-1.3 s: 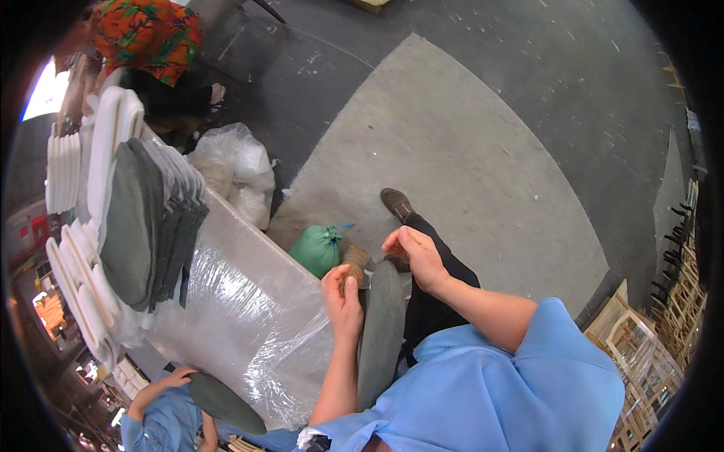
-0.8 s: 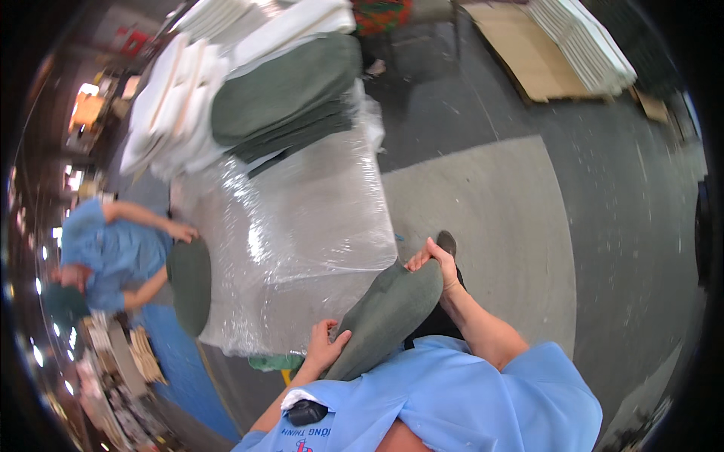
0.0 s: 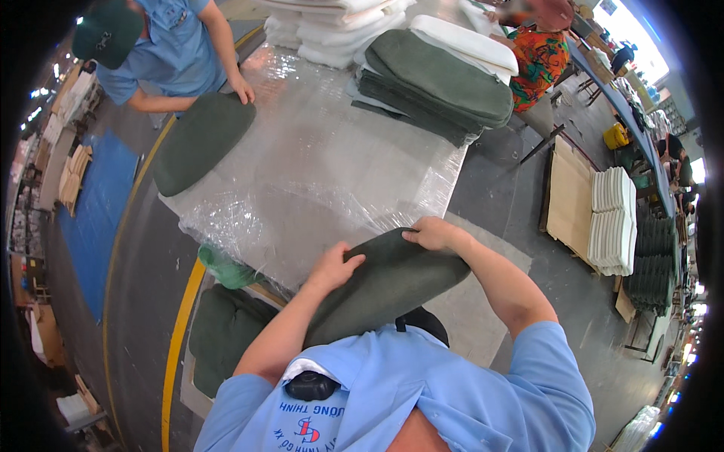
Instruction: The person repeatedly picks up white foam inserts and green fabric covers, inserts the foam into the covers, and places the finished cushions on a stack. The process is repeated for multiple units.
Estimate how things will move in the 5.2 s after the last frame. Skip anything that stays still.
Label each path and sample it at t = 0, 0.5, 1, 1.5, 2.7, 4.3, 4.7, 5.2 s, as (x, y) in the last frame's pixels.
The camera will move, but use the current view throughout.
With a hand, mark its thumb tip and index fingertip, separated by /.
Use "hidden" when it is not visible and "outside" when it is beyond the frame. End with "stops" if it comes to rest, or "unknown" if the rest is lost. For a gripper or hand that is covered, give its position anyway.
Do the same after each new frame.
green fabric-covered cushion: (387, 282) (384, 301) (378, 299) (373, 293) (361, 258) (372, 278) stops
left hand: (361, 256)/(352, 258) (342, 269)/(333, 279) (328, 285)/(318, 291) (284, 315)/(290, 313) (330, 240)/(330, 242) (317, 285)/(312, 284) (337, 325)/(330, 310) (311, 312)/(300, 306)
right hand: (403, 237)/(412, 235) (410, 246)/(418, 243) (401, 241)/(409, 238) (419, 259)/(407, 233) (403, 285)/(392, 269) (376, 220)/(369, 212) (405, 260)/(395, 240) (395, 212)/(391, 202)

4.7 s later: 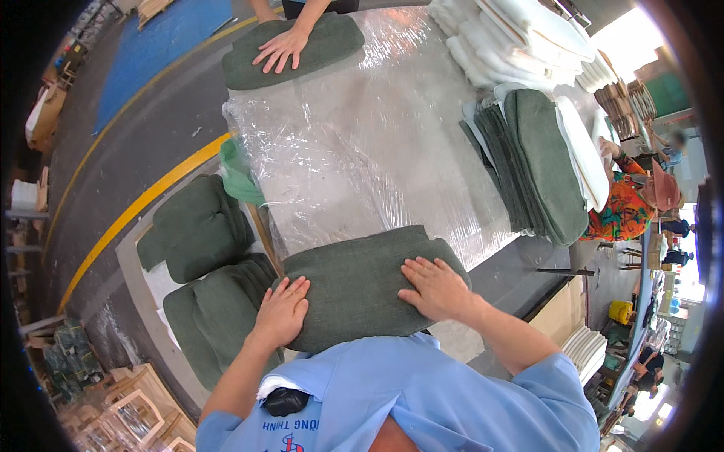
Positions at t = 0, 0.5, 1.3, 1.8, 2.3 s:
green fabric-covered cushion: (364, 287) (359, 285) (378, 212) (369, 223) (375, 212)
left hand: (304, 303)/(305, 283) (287, 272)/(280, 257) (281, 117)/(298, 119) (332, 108)/(357, 119) (329, 96)/(366, 108)
right hand: (403, 293)/(406, 266) (425, 243)/(426, 229) (427, 302)/(443, 268) (415, 247)/(406, 235) (350, 126)/(342, 121)

